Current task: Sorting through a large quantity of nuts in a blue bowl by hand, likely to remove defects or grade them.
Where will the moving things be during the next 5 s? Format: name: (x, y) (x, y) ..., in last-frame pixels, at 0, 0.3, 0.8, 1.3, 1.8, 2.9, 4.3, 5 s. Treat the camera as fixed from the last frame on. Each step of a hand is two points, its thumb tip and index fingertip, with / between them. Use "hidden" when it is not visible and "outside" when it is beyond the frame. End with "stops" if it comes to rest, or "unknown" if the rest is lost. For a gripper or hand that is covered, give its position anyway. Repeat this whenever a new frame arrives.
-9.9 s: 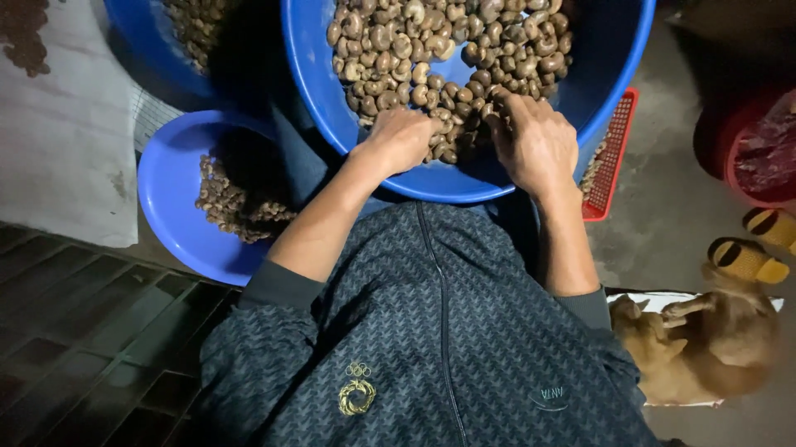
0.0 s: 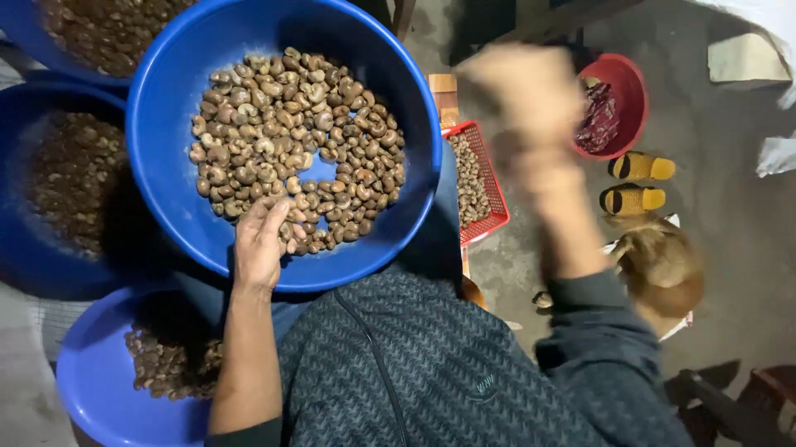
handful of cashew nuts: (291, 232) (292, 224) (296, 222) (339, 221) (412, 183) hidden hidden hidden
left hand: (284, 203)/(291, 201) (283, 198)/(289, 196) (288, 198)/(291, 200) (327, 190)/(335, 193) (309, 211)/(310, 207) (297, 238)/(288, 228) (334, 249)/(336, 227) (325, 248)/(326, 234)
right hand: (485, 98)/(475, 78) (319, 231)/(310, 225) (346, 220)/(336, 216) (335, 173)/(311, 198) (421, 142)/(397, 168) (489, 146)/(505, 129) (351, 211)/(349, 201) (350, 214)/(348, 202)

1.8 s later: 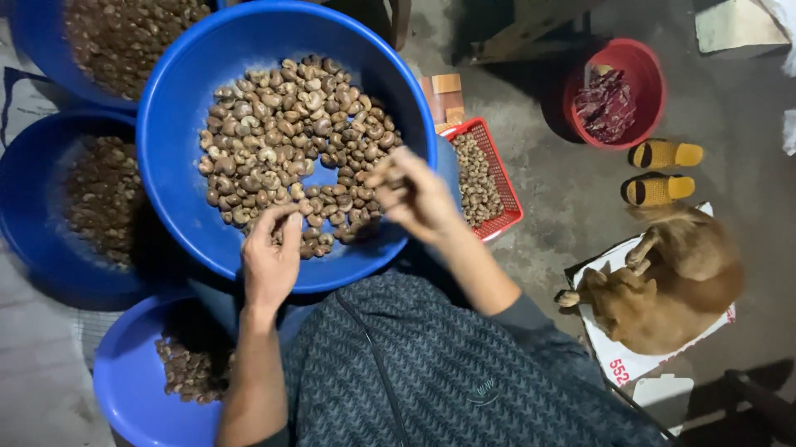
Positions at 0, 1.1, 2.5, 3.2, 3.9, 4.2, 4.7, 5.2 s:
left hand: (297, 216)/(299, 212) (293, 244)/(285, 235) (330, 253)/(332, 232) (322, 253)/(324, 240) (335, 251)/(340, 237) (337, 249)/(337, 242) (287, 252)/(286, 247) (281, 242)/(293, 229)
right hand: (400, 143)/(380, 170) (477, 144)/(491, 126) (349, 217)/(347, 207) (347, 219)/(346, 208) (348, 219)/(347, 209) (349, 221)/(347, 207) (370, 209)/(358, 197) (369, 204)/(358, 177)

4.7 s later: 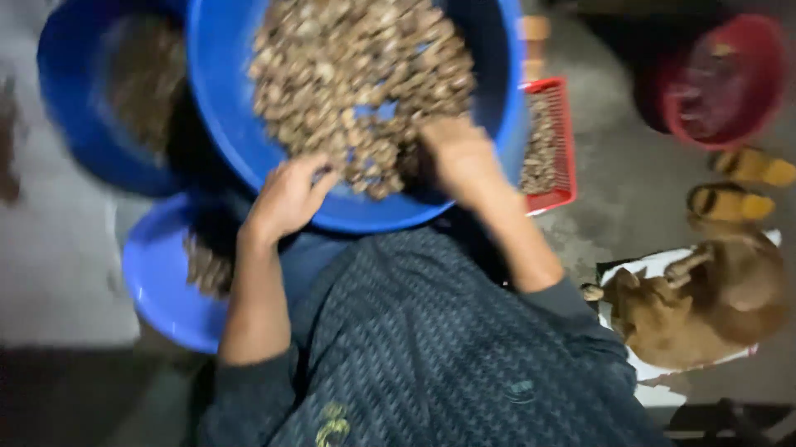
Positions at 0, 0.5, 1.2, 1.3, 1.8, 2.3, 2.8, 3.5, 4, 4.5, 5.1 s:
left hand: (336, 176)/(335, 170) (329, 164)/(344, 153) (356, 151)/(362, 148) (346, 141)/(352, 127) (270, 107)/(277, 97) (371, 104)/(382, 98) (373, 108)/(364, 90) (345, 108)/(346, 125) (360, 116)/(362, 104) (375, 106)/(372, 101) (277, 93)/(299, 105)
right hand: (432, 150)/(422, 134) (433, 143)/(429, 110) (422, 133)/(421, 103) (426, 135)/(420, 103) (420, 135)/(421, 115) (412, 151)/(413, 133) (404, 119)/(403, 104) (406, 114)/(405, 101) (408, 118)/(405, 106) (412, 80)/(411, 67) (386, 102)/(385, 96)

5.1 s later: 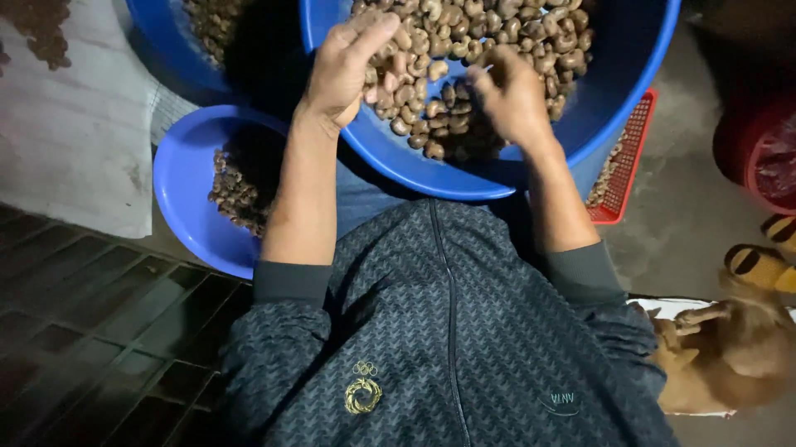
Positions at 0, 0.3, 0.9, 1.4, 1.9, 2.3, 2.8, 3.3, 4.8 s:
handful of cashew nuts: hidden hidden hidden hidden hidden (538, 51) (514, 73) hidden (521, 58)
left hand: (391, 25)/(406, 45) (393, 85)/(400, 65) (413, 105)/(408, 100) (334, 6)/(371, 8) (400, 51)/(403, 57) (377, 94)/(377, 100) (384, 104)/(383, 110) (410, 62)/(411, 64) (411, 90)/(403, 78)
right hand: (475, 74)/(475, 69) (449, 109)/(456, 82) (458, 107)/(474, 77) (395, 104)/(390, 84) (452, 93)/(454, 70) (572, 15)/(540, 14) (520, 25)/(516, 40) (443, 101)/(431, 77) outside/(528, 31)

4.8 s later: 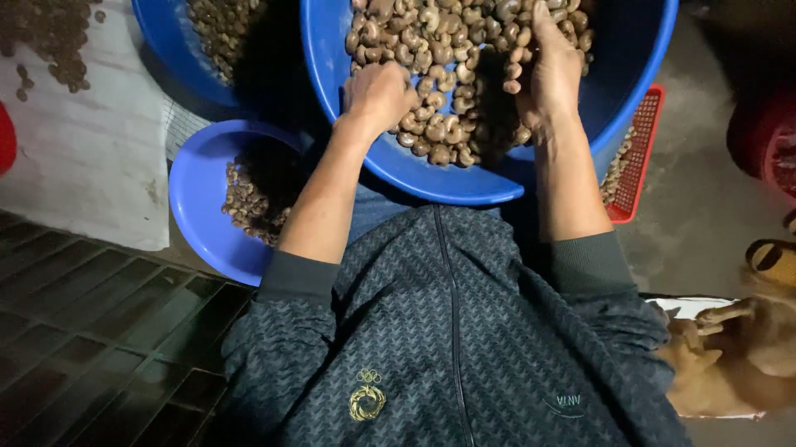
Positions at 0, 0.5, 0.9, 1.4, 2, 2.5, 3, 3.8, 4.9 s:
handful of cashew nuts: (519, 65) (492, 76) (468, 94) (453, 82) (620, 98) (647, 196) (611, 211) hidden hidden
left hand: (413, 98)/(405, 86) (417, 89)/(421, 90) (442, 87)/(430, 84) (464, 77)/(457, 71) (461, 60)/(465, 50) (455, 87)/(475, 77) (477, 72)/(494, 58) (442, 62)/(448, 50) (437, 101)/(444, 84)
right hand: (546, 8)/(525, 39) (482, 46)/(480, 45) (483, 39)/(453, 75) (452, 74)/(441, 83) (659, 65)/(636, 69) (677, 185)/(665, 182) (635, 193)/(620, 188) (492, 91)/(488, 65) (486, 68)/(488, 52)

